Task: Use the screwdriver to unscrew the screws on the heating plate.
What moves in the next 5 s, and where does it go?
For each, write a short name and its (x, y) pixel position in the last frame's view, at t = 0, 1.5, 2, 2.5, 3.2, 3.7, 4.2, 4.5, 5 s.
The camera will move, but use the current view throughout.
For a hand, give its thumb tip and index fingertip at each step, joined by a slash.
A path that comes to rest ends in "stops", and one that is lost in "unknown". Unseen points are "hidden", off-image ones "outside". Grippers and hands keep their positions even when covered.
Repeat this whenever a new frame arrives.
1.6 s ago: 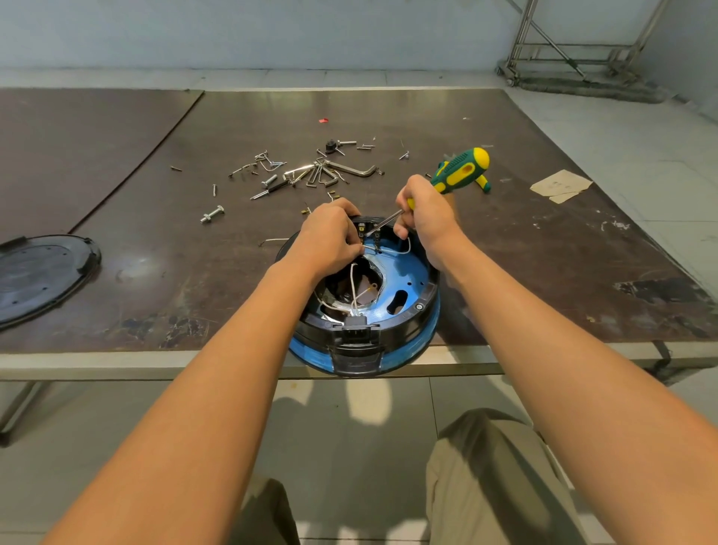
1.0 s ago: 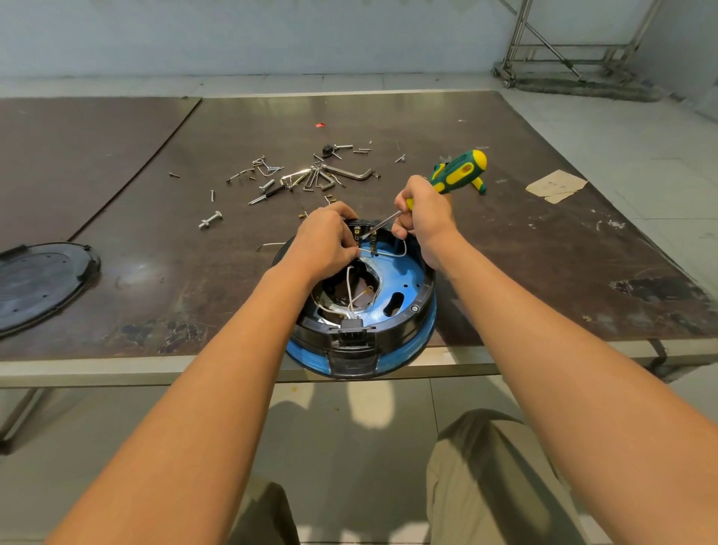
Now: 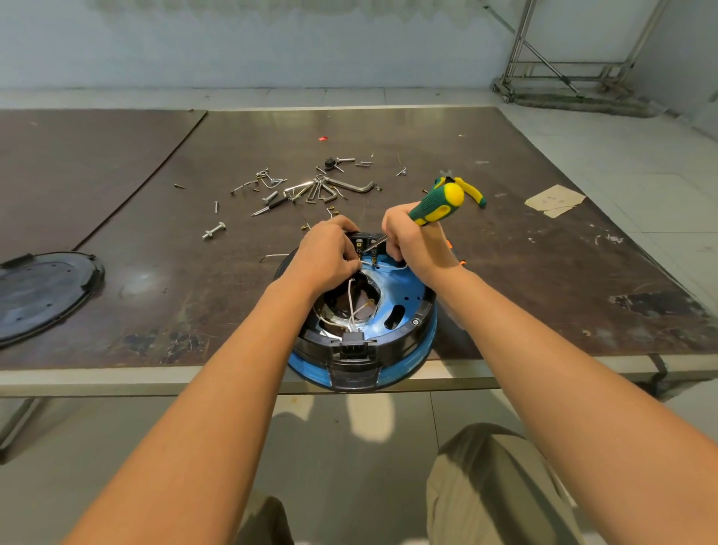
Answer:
green and yellow screwdriver: (427, 210) (414, 167) (412, 163) (407, 165) (432, 187) (429, 190) (416, 200) (417, 201) (408, 206)
left hand: (358, 263)/(359, 266) (358, 263)/(358, 266) (356, 264)/(360, 265) (356, 267)/(359, 268) (357, 262)/(360, 265) (357, 262)/(355, 263) (337, 258)/(341, 260) (343, 261)/(343, 267) (344, 260)/(342, 267)
right hand: (387, 221)/(395, 232) (382, 180)/(391, 192) (380, 178)/(389, 191) (371, 183)/(378, 204) (392, 198)/(396, 217) (386, 203)/(394, 221) (375, 208)/(370, 228) (376, 213)/(373, 235) (369, 218)/(374, 241)

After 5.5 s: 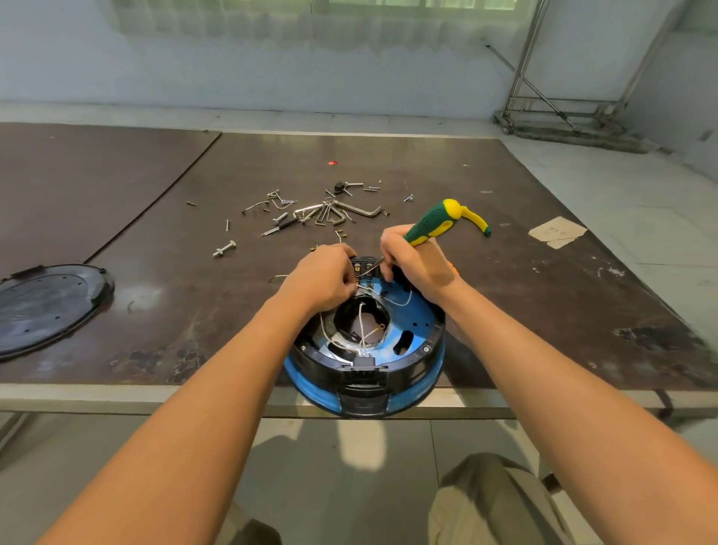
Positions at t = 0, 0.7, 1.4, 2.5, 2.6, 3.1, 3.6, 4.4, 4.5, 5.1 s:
green and yellow screwdriver: (426, 228) (422, 238) (411, 255) (404, 260) (408, 252) (426, 217) (418, 221) (426, 228) (422, 237) (414, 249)
short white wire with terminals: (381, 297) (383, 294) (372, 292) (368, 289) (370, 290) (383, 295) (383, 296) (383, 297) (376, 292) (375, 292)
left hand: (352, 282)/(350, 290) (353, 282)/(352, 291) (353, 282)/(353, 291) (338, 284)/(349, 292) stops
right hand: (384, 241)/(393, 263) (385, 246)/(392, 273) (377, 257)/(390, 276) (371, 260)/(388, 276) (373, 254)/(389, 272) (386, 235)/(395, 252) (380, 238)/(391, 254) (380, 226)/(392, 263) (376, 235)/(394, 275) (374, 245)/(396, 276)

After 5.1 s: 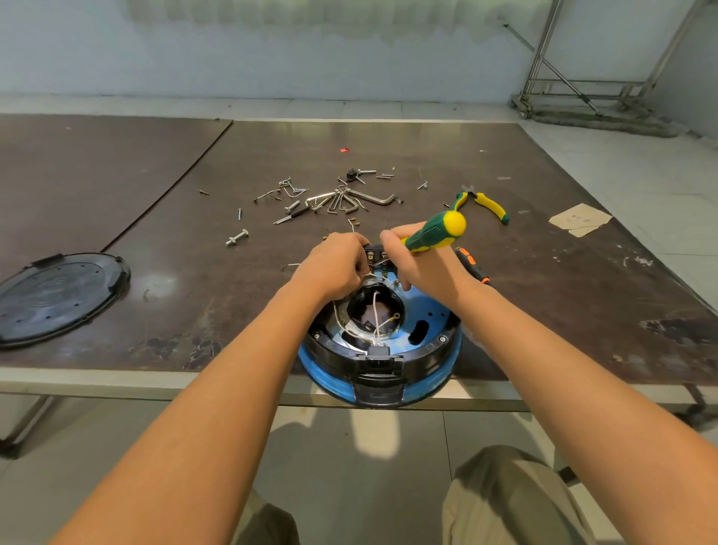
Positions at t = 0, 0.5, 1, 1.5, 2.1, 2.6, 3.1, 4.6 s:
green and yellow screwdriver: (430, 236) (444, 217) (444, 203) (443, 195) (442, 193) (434, 234) (432, 206) (441, 206)
right hand: (388, 233)/(411, 264) (399, 219)/(405, 252) (403, 219)/(411, 233) (402, 215)/(412, 222) (401, 211)/(408, 222) (385, 235)/(408, 264) (389, 215)/(407, 242) (393, 213)/(410, 238)

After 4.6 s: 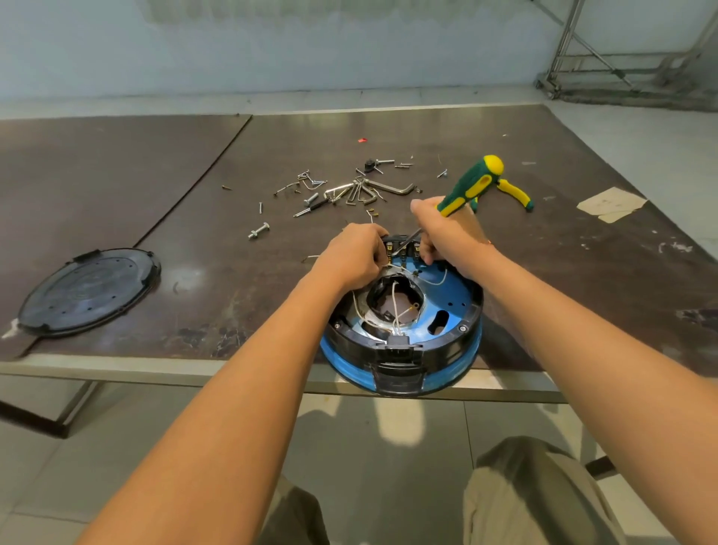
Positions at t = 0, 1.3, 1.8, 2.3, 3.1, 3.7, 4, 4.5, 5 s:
green and yellow screwdriver: (461, 193) (460, 200) (464, 193) (450, 225) (461, 201) (464, 191) stops
left hand: (369, 264)/(381, 268) (371, 264)/(385, 263) (371, 265)/(387, 262) (371, 266)/(384, 270) (370, 266)/(383, 270) (369, 264)/(384, 268) (369, 265)/(384, 270) (372, 264)/(384, 270) (387, 265)/(385, 269)
right hand: (412, 202)/(429, 227) (412, 207)/(427, 237) (414, 206)/(428, 227) (406, 227)/(429, 257) (411, 213)/(428, 233) (414, 209)/(430, 222) (417, 209)/(431, 220) (416, 207)/(433, 224) (412, 207)/(428, 229)

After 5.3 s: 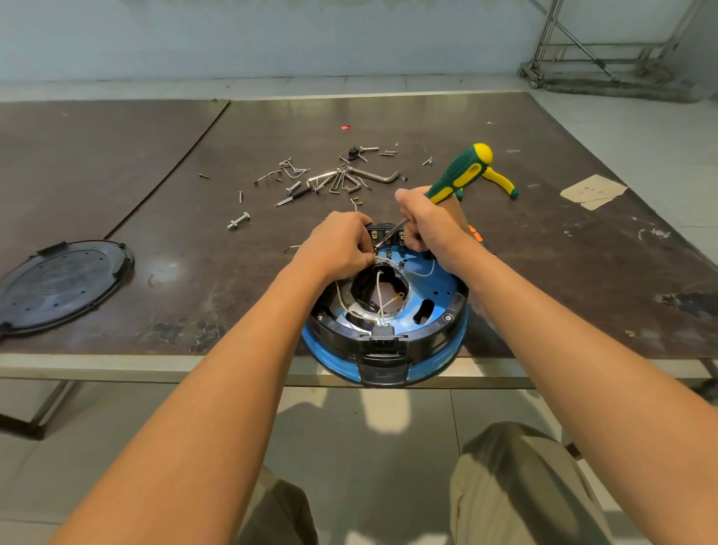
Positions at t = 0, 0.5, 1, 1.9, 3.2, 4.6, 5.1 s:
green and yellow screwdriver: (450, 181) (451, 179) (436, 167) (454, 183) (428, 224) (440, 194) (439, 184)
short white wire with terminals: (402, 267) (402, 267) (400, 265) (390, 269) (379, 260) (387, 266) (388, 266)
left hand: (371, 256)/(370, 260) (370, 256)/(370, 260) (366, 257)/(372, 259) (369, 255)/(378, 259) (360, 251)/(349, 260) stops
right hand: (395, 192)/(411, 217) (399, 195)/(412, 215) (396, 190)/(405, 205) (401, 198)/(421, 219) (376, 223)/(398, 251) (385, 207)/(403, 232) (390, 202)/(403, 222)

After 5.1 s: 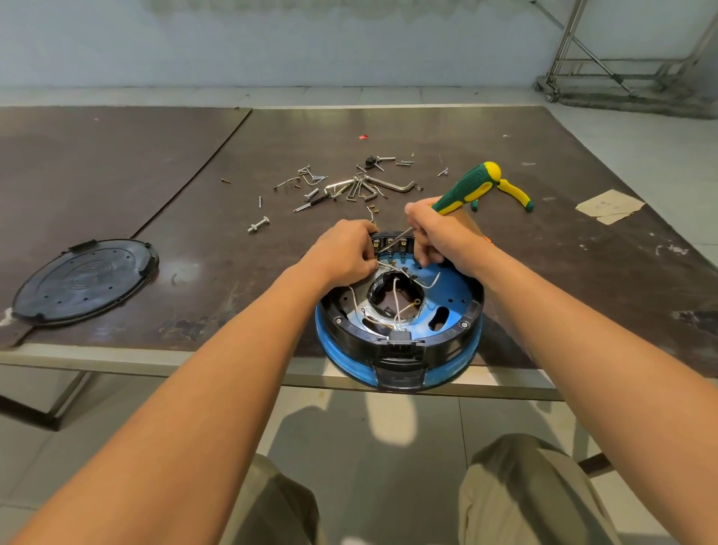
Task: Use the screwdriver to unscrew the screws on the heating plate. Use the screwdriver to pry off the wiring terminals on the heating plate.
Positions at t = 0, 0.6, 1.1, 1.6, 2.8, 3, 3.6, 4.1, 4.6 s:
green and yellow screwdriver: (458, 196) (453, 182) (448, 215) (455, 191) (471, 236) (450, 246) (435, 249) (443, 240) (445, 263)
round blue and black heating plate base: (399, 314) (399, 314) (399, 314) (399, 314) (399, 314) (399, 314) (399, 313) (405, 288) (381, 279)
short white wire with terminals: (404, 273) (407, 270) (405, 272) (407, 274) (406, 230) (377, 212) (368, 216) stops
left hand: (373, 260)/(368, 269) (372, 261)/(370, 269) (372, 264)/(370, 269) (372, 264)/(370, 271) (364, 224)/(361, 233) (343, 215)/(342, 229) (346, 219)/(332, 223) (390, 278)/(378, 255) (368, 251)/(371, 237)
right hand: (408, 211)/(420, 231) (405, 202)/(422, 212) (399, 220)/(422, 252) (407, 207)/(421, 224) (425, 214)/(433, 238) (413, 224)/(427, 233) (431, 251)/(424, 240) (452, 247)/(447, 235) (432, 282)/(443, 263)

